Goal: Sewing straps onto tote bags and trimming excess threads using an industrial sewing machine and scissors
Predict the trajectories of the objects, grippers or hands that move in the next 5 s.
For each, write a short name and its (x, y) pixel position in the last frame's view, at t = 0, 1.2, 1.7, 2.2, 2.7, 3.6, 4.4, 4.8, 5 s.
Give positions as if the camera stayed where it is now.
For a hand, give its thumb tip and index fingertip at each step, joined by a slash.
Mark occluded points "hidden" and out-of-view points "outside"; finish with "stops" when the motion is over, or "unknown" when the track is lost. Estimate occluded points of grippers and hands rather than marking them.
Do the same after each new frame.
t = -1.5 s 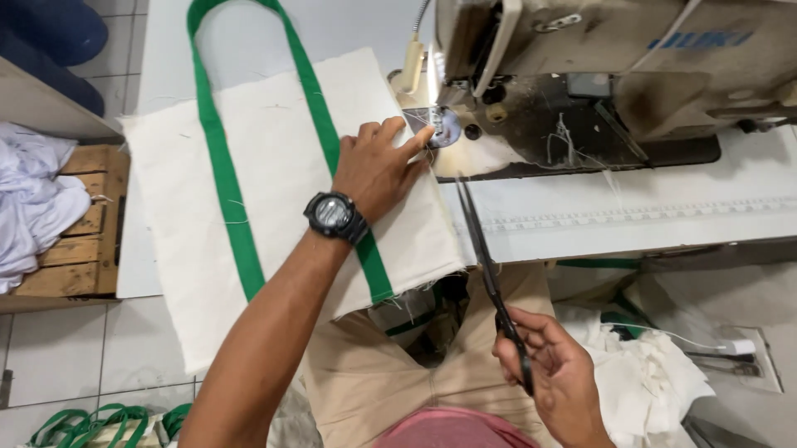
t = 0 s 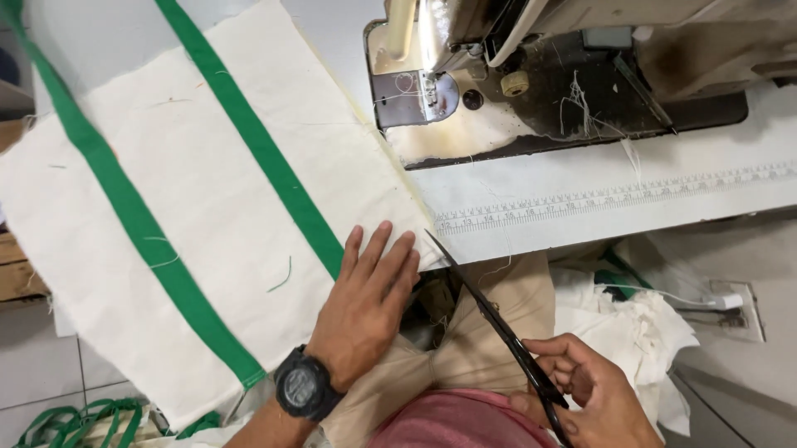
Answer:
white tote bag with green straps: (212, 212) (252, 196) (250, 205) (253, 212) (261, 224) (276, 236) (286, 244) (302, 252) (302, 253)
black scissors: (501, 326) (476, 311) (480, 315) (476, 300) (469, 289) (480, 294) (483, 291) stops
left hand: (409, 280)/(416, 253) (422, 309)/(438, 285) (428, 314)/(442, 290) (432, 321)/(445, 297) (437, 342)/(453, 314) (452, 357)/(466, 331) (462, 372)/(472, 351) (470, 390)/(487, 361) (474, 385)/(488, 362)
right hand: (513, 405)/(521, 354) (466, 388)/(494, 352) (474, 388)/(498, 353) (475, 360)/(491, 340) (462, 360)/(489, 328) (470, 355)/(494, 327) (489, 346)/(499, 330) (474, 345)/(501, 321) (473, 344)/(500, 327)

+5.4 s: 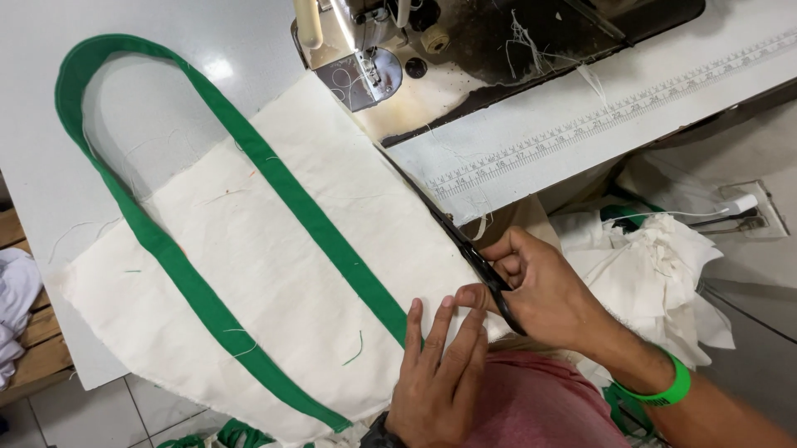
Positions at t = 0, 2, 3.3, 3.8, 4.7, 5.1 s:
white tote bag with green straps: (281, 264) (281, 286) (285, 302) (284, 299) (285, 297) (266, 287)
black scissors: (461, 243) (637, 142) (448, 239) (446, 237) (393, 213) (469, 170)
thin strip of cream fabric: (446, 209) (483, 88) (434, 162) stops
left hand: (479, 354)/(487, 332) (445, 286)/(428, 246) (380, 224)/(300, 196) (379, 223)/(298, 194) (380, 223)/(298, 193) (339, 220)/(257, 187)
right hand: (461, 294)/(482, 267) (662, 178)/(665, 142) (478, 318)/(489, 263) (467, 306)/(472, 261) (405, 274)/(435, 239) (482, 242)/(520, 202)

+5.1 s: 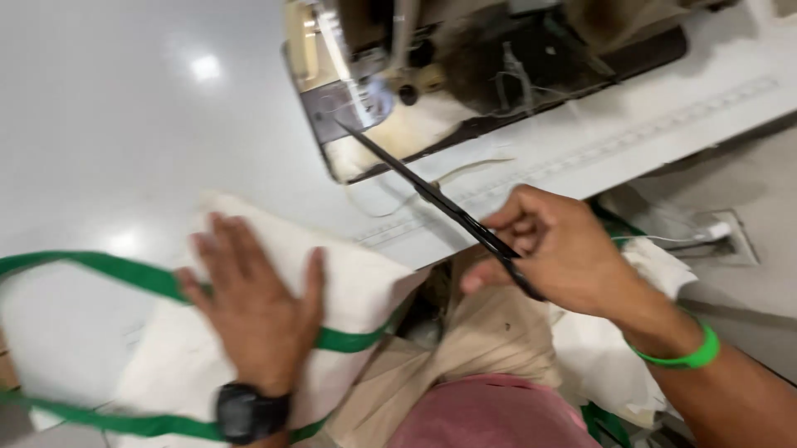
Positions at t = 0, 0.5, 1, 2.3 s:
white tote bag with green straps: (237, 326) (175, 298) (168, 321) (213, 317)
black scissors: (451, 209) (655, 162) (661, 310) (548, 139)
thin strip of cream fabric: (417, 195) (417, 195) (439, 391) hidden
left hand: (316, 255)/(231, 219) (246, 236)/(142, 192) (235, 237)/(143, 203) (230, 251)/(126, 226)
right hand: (462, 282)/(501, 244) (630, 208)/(658, 182) (659, 346)/(638, 297) (559, 196)/(562, 156)

